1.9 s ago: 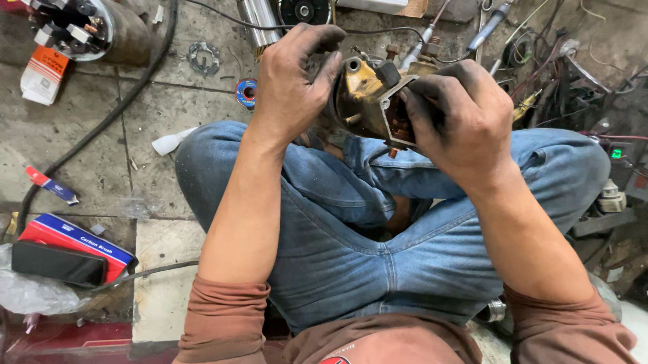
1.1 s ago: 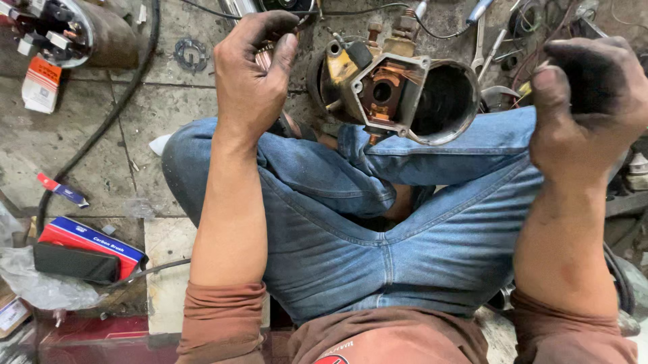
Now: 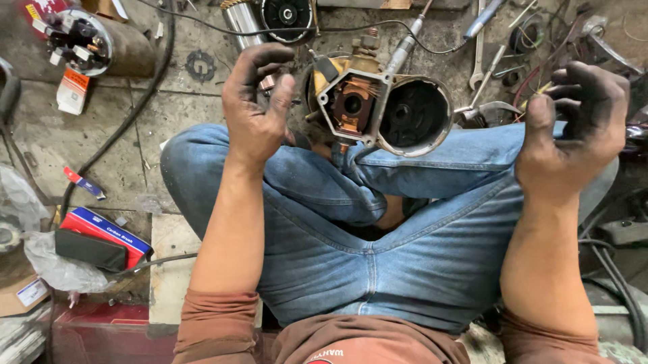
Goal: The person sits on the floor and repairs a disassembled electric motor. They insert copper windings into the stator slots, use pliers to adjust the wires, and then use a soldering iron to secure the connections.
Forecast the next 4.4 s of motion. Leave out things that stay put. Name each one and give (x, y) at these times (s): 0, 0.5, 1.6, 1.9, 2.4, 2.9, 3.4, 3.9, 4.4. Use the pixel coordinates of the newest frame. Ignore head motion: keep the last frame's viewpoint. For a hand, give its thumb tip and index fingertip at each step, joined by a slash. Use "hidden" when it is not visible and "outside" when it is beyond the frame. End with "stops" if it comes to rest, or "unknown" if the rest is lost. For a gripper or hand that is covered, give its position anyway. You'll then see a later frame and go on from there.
metal starter motor housing with copper contacts: (377, 106) (364, 101) (364, 97) (365, 100) (369, 100) (374, 101) (376, 99) (382, 97) (381, 98)
left hand: (293, 75)/(287, 55) (349, 110)/(326, 55) (356, 90)/(341, 54) (332, 107)/(321, 46) (353, 132)/(340, 54) (369, 143)/(346, 49) (373, 140)/(347, 45) stops
right hand: (534, 97)/(565, 76) (373, 106)/(366, 83) (374, 121)/(368, 98) (371, 115)/(366, 92) (374, 111)/(372, 96) (371, 108)/(374, 98) (372, 111)/(374, 94) (375, 119)/(373, 95) (379, 134)/(369, 98)

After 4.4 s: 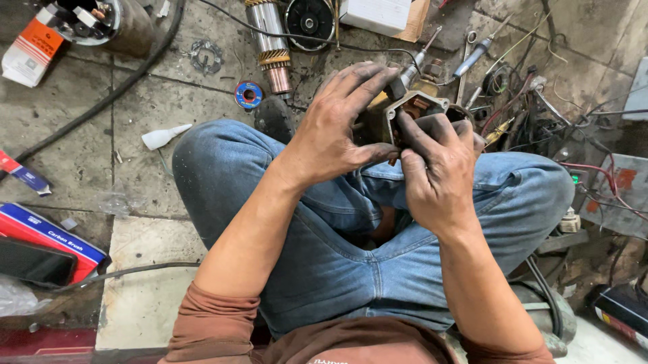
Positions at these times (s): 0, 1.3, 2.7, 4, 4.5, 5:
left hand: (396, 155)/(395, 66) (389, 158)/(393, 69) (383, 140)/(385, 72) (375, 129)/(381, 73) stops
right hand: (403, 150)/(399, 117) (406, 128)/(405, 111) (413, 132)/(422, 101) (397, 138)/(399, 121) (393, 135)/(393, 119) (404, 150)/(422, 104)

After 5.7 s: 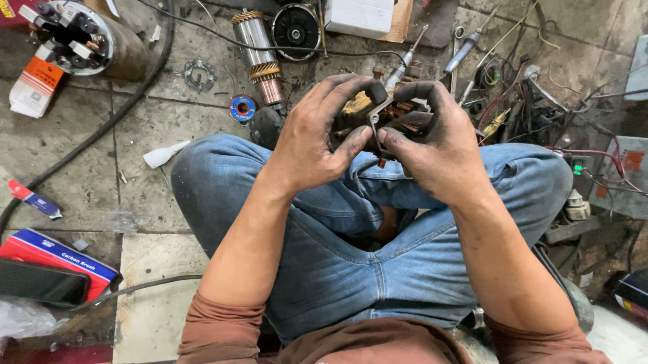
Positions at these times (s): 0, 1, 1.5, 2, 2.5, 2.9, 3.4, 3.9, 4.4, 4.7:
left hand: (369, 133)/(367, 79) (369, 133)/(367, 79) (368, 134)/(368, 79) (369, 135)/(368, 80) (374, 158)/(371, 80) (377, 160)/(373, 78) (393, 165)/(371, 75) (395, 169)/(374, 76) (398, 168)/(372, 74) (401, 167)/(372, 75)
right hand: (382, 134)/(397, 100) (396, 141)/(401, 107) (388, 125)/(397, 108) (391, 123)/(393, 111) (386, 125)/(389, 117) (387, 128)/(388, 118) (391, 119)/(394, 112) (404, 109)/(409, 101) (398, 123)/(400, 104) (404, 120)/(400, 103)

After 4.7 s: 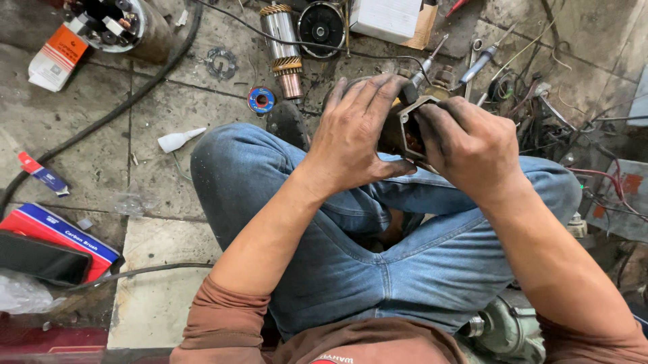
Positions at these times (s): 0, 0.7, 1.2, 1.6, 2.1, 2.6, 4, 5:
right hand: (424, 124)/(423, 107) (424, 109)/(438, 120) (423, 112)/(442, 125) (423, 121)/(442, 113) (429, 133)/(421, 110) (420, 131)/(420, 114) (422, 128)/(420, 113) (420, 138)/(415, 120)

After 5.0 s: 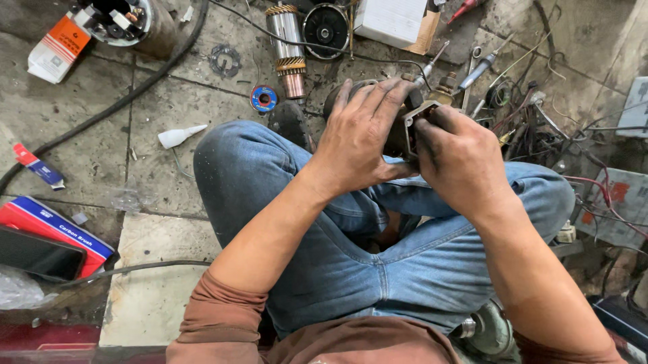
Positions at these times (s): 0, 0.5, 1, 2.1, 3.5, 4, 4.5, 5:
metal starter motor housing with copper contacts: (415, 126) (414, 126) (415, 125) (417, 129) (426, 135) (414, 134) (414, 134) (410, 129)
left hand: (423, 173)/(409, 80) (412, 164)/(404, 79) (423, 173)/(409, 76) (424, 171)/(408, 77) (407, 176)/(391, 66) (380, 159)/(356, 56) (370, 175)/(352, 60) (383, 149)/(374, 41)
right hand: (421, 142)/(416, 124) (419, 123)/(421, 118) (433, 115)/(438, 113) (431, 126)/(433, 106) (481, 134)/(501, 122) (450, 171)/(458, 161) (502, 132)/(499, 126) (570, 155)/(561, 152)

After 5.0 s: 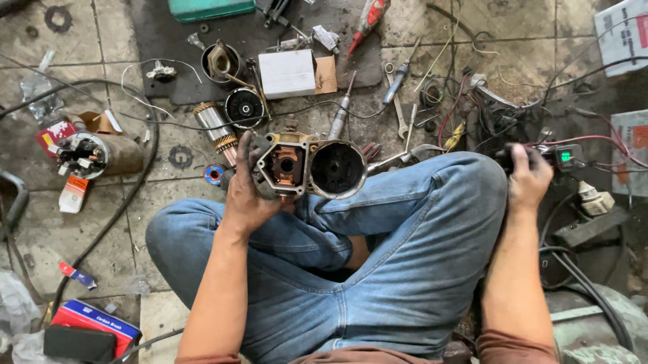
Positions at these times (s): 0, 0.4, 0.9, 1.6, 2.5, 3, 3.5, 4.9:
orange-handled pliers: hidden hidden (468, 202) hidden (368, 169) (371, 165) (342, 211) (331, 172)
left hand: (305, 186)/(242, 114) (314, 186)/(233, 108) (276, 188)/(226, 127) (287, 182)/(245, 121) (307, 175)/(281, 139) (326, 181)/(289, 158) (338, 214)/(339, 198) (316, 195)/(274, 153)
right hand: (517, 127)/(510, 126) (404, 195)/(409, 184) (424, 172)/(434, 147) (429, 175)/(438, 159) (425, 187)/(395, 152) (413, 166)/(391, 170) (363, 221)/(356, 190) (363, 189)/(369, 172)

